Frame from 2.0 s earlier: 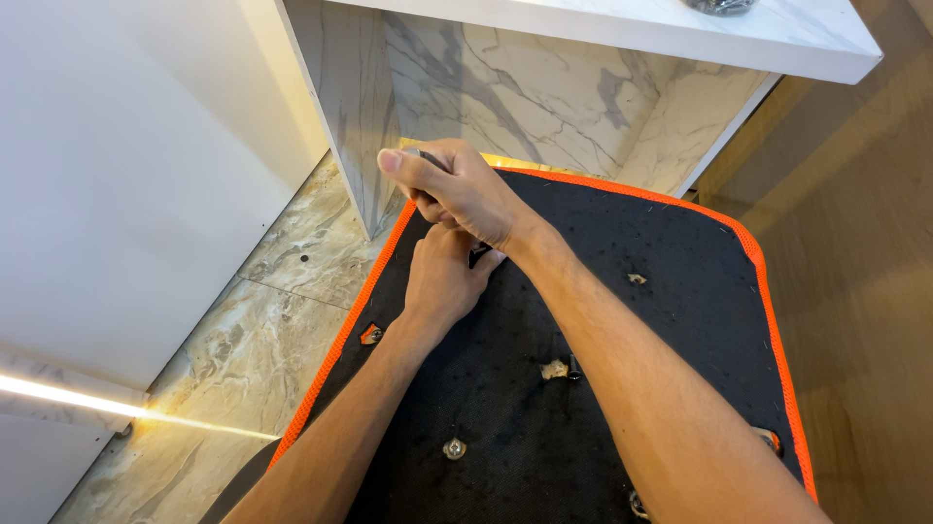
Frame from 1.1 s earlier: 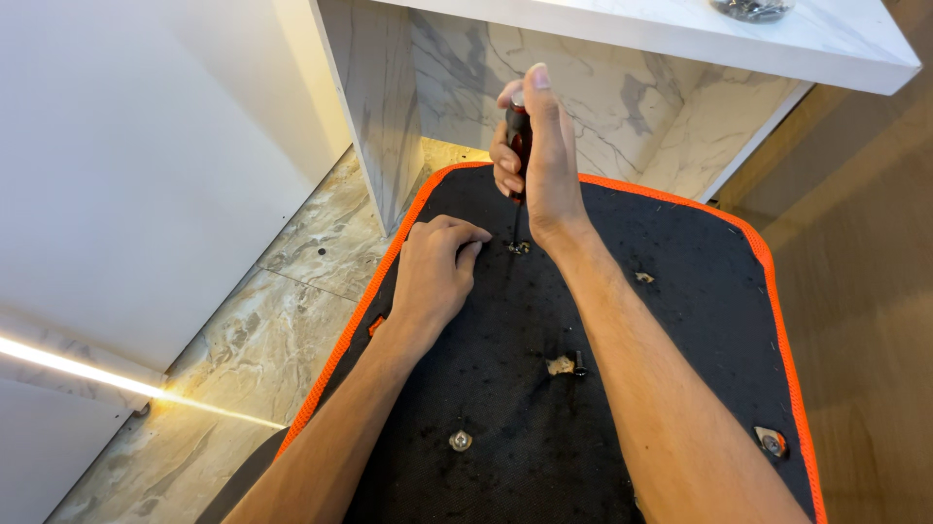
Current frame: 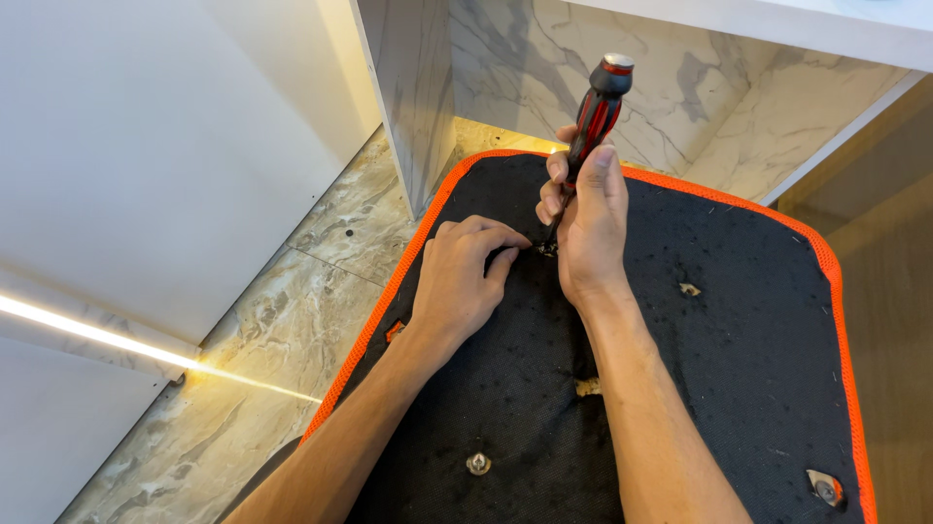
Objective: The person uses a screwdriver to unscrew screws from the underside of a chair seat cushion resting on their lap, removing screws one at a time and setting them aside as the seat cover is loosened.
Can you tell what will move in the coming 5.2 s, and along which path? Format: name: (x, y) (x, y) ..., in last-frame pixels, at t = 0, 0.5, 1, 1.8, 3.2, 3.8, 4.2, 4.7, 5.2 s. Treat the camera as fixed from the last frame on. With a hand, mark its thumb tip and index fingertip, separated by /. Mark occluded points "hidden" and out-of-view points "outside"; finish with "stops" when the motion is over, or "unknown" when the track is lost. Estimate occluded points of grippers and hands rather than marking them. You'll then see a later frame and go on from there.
long dark metal screw: hidden hidden hidden hidden (536, 252) (540, 257) (540, 251) (507, 248) (507, 248)
left hand: (515, 253)/(523, 244) (518, 253)/(527, 244) (519, 252)/(528, 243) (522, 252)/(531, 244) (520, 258)/(525, 246) (526, 266)/(529, 255) (529, 266)/(533, 253) (527, 273)/(466, 203) (488, 278)/(429, 221)
right hand: (609, 144)/(563, 134) (617, 147)/(567, 140) (621, 151)/(571, 138) (629, 153)/(580, 145) (598, 139)/(581, 144) (579, 147)/(567, 149) (589, 146)/(573, 148) (595, 141)/(586, 137) (587, 134)/(579, 125)

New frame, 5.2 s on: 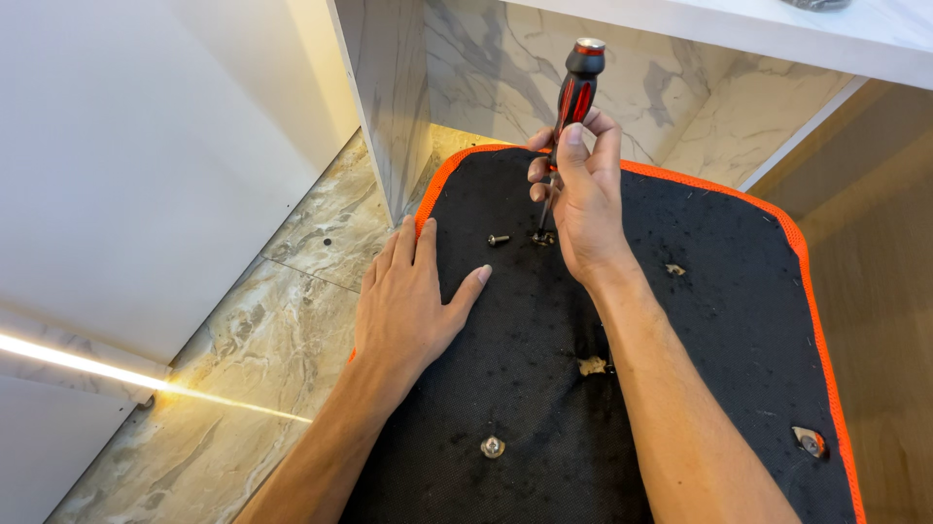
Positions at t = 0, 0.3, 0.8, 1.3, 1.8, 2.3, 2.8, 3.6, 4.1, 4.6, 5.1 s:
red and black screwdriver: (570, 116) (565, 128) (564, 121) (568, 125) (583, 129) (583, 129) (569, 130) (563, 134) (577, 135) (584, 133) (572, 125)
left hand: (483, 273)/(421, 219) (486, 273)/(428, 218) (516, 294)/(472, 233) (522, 300)/(486, 229) (521, 299)/(491, 234) (521, 296)/(495, 237) (515, 295)/(491, 237) (514, 295)/(490, 238) (513, 297)/(492, 241) (513, 295)/(488, 246) (513, 295)/(487, 254)
right hand: (578, 126)/(568, 119) (604, 115)/(546, 125) (569, 138)/(555, 130) (587, 130)/(559, 130) (612, 127)/(560, 131) (613, 125)/(569, 131) (575, 140)/(555, 138) (587, 132)/(541, 139) (613, 124)/(552, 135) (606, 133)/(576, 139) (606, 122)/(551, 129)

